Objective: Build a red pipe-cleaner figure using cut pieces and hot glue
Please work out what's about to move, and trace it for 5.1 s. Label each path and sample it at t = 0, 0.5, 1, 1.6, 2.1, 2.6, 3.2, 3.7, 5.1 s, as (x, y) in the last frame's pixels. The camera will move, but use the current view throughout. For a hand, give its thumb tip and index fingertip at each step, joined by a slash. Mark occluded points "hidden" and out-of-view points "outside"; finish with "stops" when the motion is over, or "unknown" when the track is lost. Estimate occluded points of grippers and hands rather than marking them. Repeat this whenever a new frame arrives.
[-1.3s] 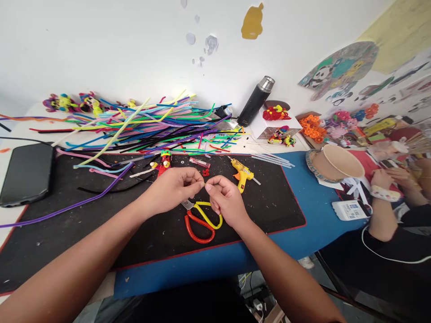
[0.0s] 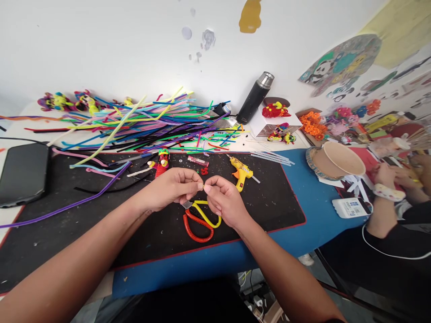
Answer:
left hand: (205, 190)/(200, 191) (206, 189)/(201, 192) (206, 186)/(201, 192) (200, 187)/(198, 192) (199, 186)/(199, 191) (205, 186)/(200, 189) (203, 187)/(202, 184) (199, 186)/(200, 189) (196, 183)/(196, 186)
right hand: (204, 186)/(207, 189) (205, 186)/(208, 190) (205, 184)/(208, 189) (205, 184)/(208, 188) (202, 182)/(207, 186) (203, 183)/(207, 187) (201, 183)/(205, 189) (202, 186)/(205, 191) (215, 189)/(212, 196)

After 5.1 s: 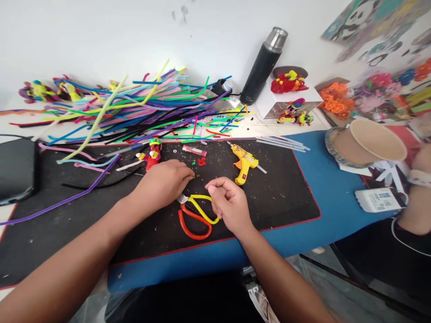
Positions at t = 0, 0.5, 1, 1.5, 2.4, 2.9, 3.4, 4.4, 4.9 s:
yellow hot glue gun: (245, 161) (245, 161) (245, 161) (245, 161) (245, 161) (245, 161) (245, 161) (242, 158) (250, 173)
left hand: (192, 176)/(193, 178) (190, 176)/(191, 179) (190, 177)/(189, 178) (194, 177)/(192, 179) (178, 159)/(183, 164) (184, 166)/(181, 169) (200, 175)/(200, 177) (237, 179)/(228, 181) (238, 210)/(229, 202)
right hand: (209, 184)/(208, 191) (207, 186)/(206, 192) (205, 186)/(205, 192) (205, 187)/(205, 192) (203, 187)/(204, 193) (202, 189)/(203, 193) (219, 189)/(218, 192) (258, 185)/(248, 186) (246, 172)/(232, 173)

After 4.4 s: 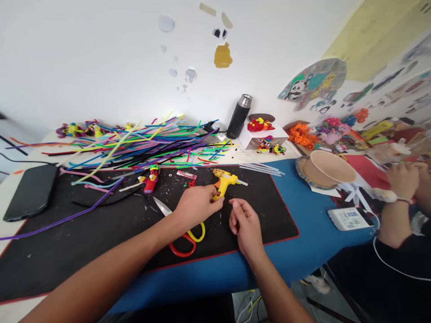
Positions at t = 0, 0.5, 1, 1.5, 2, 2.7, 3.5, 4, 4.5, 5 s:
scissors with red and yellow handles: (173, 223) (173, 223) (175, 223) (178, 232) (121, 215) (110, 204) stops
yellow hot glue gun: (225, 179) (229, 192) (231, 193) (231, 193) (230, 193) (225, 195) (216, 188) (213, 189) stops
left hand: (220, 197)/(213, 200) (221, 226)/(213, 219) (189, 245)/(197, 243) (202, 259)/(205, 257) (140, 228)/(147, 236) (145, 210)/(153, 212) (185, 191)/(190, 189) stops
right hand: (235, 201)/(229, 203) (225, 190)/(216, 193) (227, 192)/(219, 197) (224, 194)/(218, 198) (225, 194)/(219, 200) (219, 196)/(213, 203) (208, 188)/(210, 204) (205, 192)/(209, 207) (205, 196)/(209, 210) (205, 197)/(210, 210)

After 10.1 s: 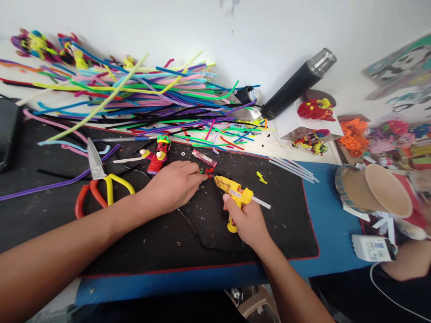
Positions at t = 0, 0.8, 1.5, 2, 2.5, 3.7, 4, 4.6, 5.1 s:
yellow hot glue gun: (234, 193) (234, 194) (235, 194) (235, 193) (242, 193) (247, 196) (246, 195) stops
left hand: (201, 181)/(206, 179) (201, 181)/(205, 180) (202, 181)/(206, 179) (202, 181)/(206, 179) (202, 181)/(206, 179) (198, 187)/(196, 190) (199, 188)/(195, 191) (210, 175)/(206, 177) (212, 175)/(207, 177)
right hand: (224, 196)/(227, 213) (224, 198)/(227, 215) (225, 198)/(227, 215) (225, 197)/(226, 212) (231, 195)/(226, 205) (236, 198)/(228, 203) (235, 198)/(226, 203) (234, 198)/(227, 208) (232, 199)/(226, 207)

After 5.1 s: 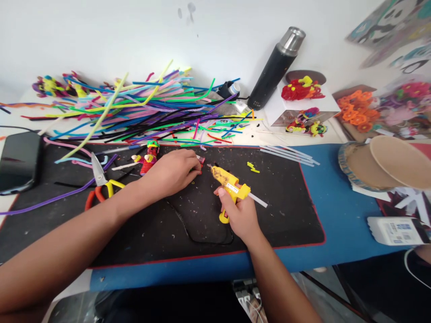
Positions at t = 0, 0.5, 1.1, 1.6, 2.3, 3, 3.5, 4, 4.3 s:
left hand: (200, 170)/(197, 173) (200, 169)/(200, 172) (194, 177)/(201, 174) (194, 179)/(201, 174) (195, 178)/(202, 173) (194, 179)/(203, 175) (193, 180)/(202, 175) (193, 173)/(192, 172) (196, 173)/(194, 175)

